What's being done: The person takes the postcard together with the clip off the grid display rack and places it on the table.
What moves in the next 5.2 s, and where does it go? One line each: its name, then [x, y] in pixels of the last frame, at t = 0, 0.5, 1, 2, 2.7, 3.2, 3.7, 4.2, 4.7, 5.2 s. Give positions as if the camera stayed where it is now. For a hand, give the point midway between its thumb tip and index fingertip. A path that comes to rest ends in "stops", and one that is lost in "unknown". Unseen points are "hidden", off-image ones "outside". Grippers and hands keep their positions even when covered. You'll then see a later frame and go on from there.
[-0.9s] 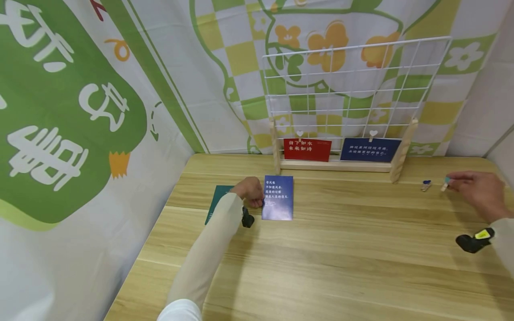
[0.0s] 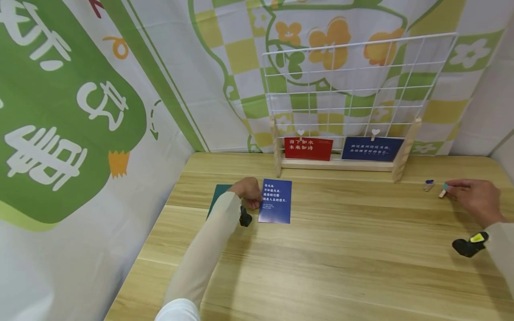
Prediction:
left hand: [253, 200] [252, 201] [251, 203] [249, 204] [247, 204] [245, 197] [256, 189] [267, 183] [278, 177] [280, 172]
right hand: [436, 184] [438, 184] [437, 184] [438, 187] [442, 186] [448, 170] [407, 160] [361, 162] [326, 157] [307, 148]

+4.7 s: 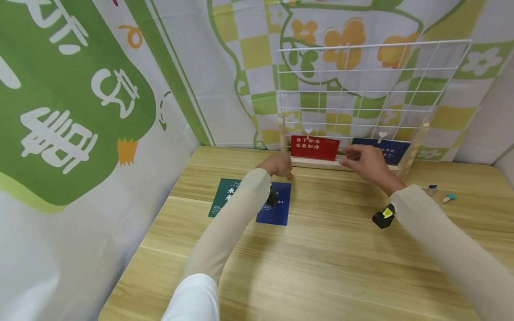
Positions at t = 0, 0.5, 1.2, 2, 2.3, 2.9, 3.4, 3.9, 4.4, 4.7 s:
red postcard: [315, 148] [315, 148] [315, 148] [315, 148] [305, 147] stops
left hand: [284, 175] [286, 169] [289, 157] [286, 148] [286, 146] [286, 141] [285, 139] stops
right hand: [333, 157] [314, 147] [307, 138] [297, 133] [296, 133] [298, 139] [300, 139] [299, 133] stops

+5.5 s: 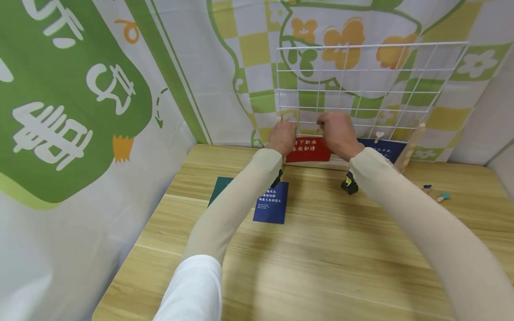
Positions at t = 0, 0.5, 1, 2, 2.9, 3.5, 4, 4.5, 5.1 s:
red postcard: [308, 150] [312, 153] [313, 157] [314, 164] [314, 172] [313, 177] [313, 181] [313, 185] [313, 190]
white heart clip: hidden [339, 130] [359, 136] [399, 150] [428, 170] [433, 182] [443, 193] [448, 199] [454, 204]
left hand: [282, 138] [281, 142] [279, 147] [282, 160] [282, 169] [282, 178] [281, 183] [282, 192] [283, 202]
right hand: [311, 124] [330, 126] [352, 131] [393, 145] [419, 165] [425, 177] [435, 187] [442, 193] [446, 198]

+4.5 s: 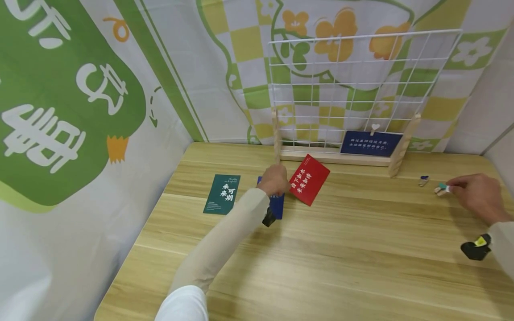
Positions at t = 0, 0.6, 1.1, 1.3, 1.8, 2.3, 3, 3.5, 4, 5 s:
red postcard: [309, 180] [310, 185] [310, 189] [310, 191] [312, 195] [315, 200] stops
left hand: [278, 188] [280, 198] [281, 202] [281, 205] [284, 209] [288, 215] [287, 218] [286, 218] [286, 216] [310, 170]
right hand: [438, 185] [443, 190] [444, 190] [443, 190] [443, 191] [442, 190] [443, 190] [442, 191] [444, 189] [418, 161]

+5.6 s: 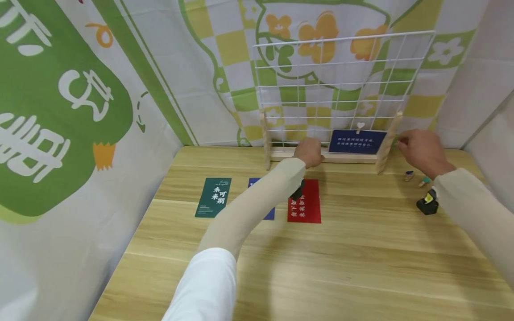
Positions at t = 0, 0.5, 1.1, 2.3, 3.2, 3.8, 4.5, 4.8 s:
white heart clip: [360, 127] [360, 127] [360, 127] [359, 128] [358, 127] [360, 128] [376, 124] [383, 122]
left hand: [311, 158] [316, 150] [319, 141] [324, 135] [326, 133] [326, 138] stops
right hand: [386, 142] [369, 132] [356, 124] [353, 130] [352, 127] [352, 127] [359, 119] [367, 119]

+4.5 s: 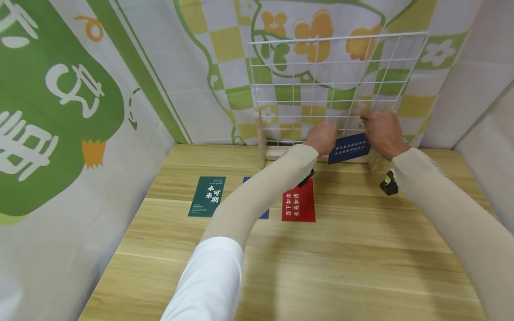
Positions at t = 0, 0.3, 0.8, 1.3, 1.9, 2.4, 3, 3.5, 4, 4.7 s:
navy postcard: [349, 148] [348, 148] [344, 151] [343, 153] [340, 166] [338, 175] [335, 183] [337, 188] [342, 193] [344, 194]
white heart clip: [369, 124] [377, 123] [391, 120] [405, 126] [419, 136] [426, 149] [442, 169] [443, 183] [439, 195] [439, 199]
left hand: [322, 138] [320, 141] [315, 143] [314, 151] [317, 169] [317, 183] [314, 197] [314, 208] [319, 213] [320, 214]
right hand: [354, 119] [362, 119] [380, 119] [395, 122] [407, 133] [419, 145] [434, 165] [439, 180] [435, 191] [435, 195]

